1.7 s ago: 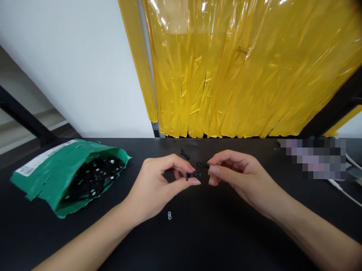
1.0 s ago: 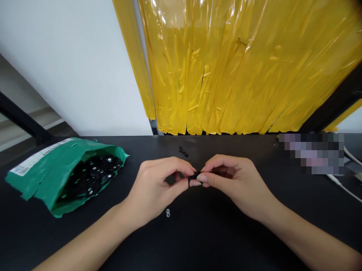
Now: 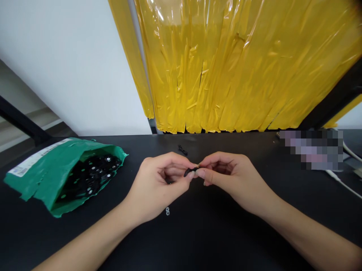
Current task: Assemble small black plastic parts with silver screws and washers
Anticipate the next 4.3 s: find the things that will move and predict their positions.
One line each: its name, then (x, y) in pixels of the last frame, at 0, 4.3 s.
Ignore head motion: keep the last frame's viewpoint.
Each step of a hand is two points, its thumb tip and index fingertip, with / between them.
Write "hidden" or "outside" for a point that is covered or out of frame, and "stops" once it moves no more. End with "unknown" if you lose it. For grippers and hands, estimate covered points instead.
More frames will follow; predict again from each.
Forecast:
left hand: (195, 177)/(196, 172) (195, 173)/(181, 167)
right hand: (194, 178)/(196, 171) (213, 219)/(208, 221)

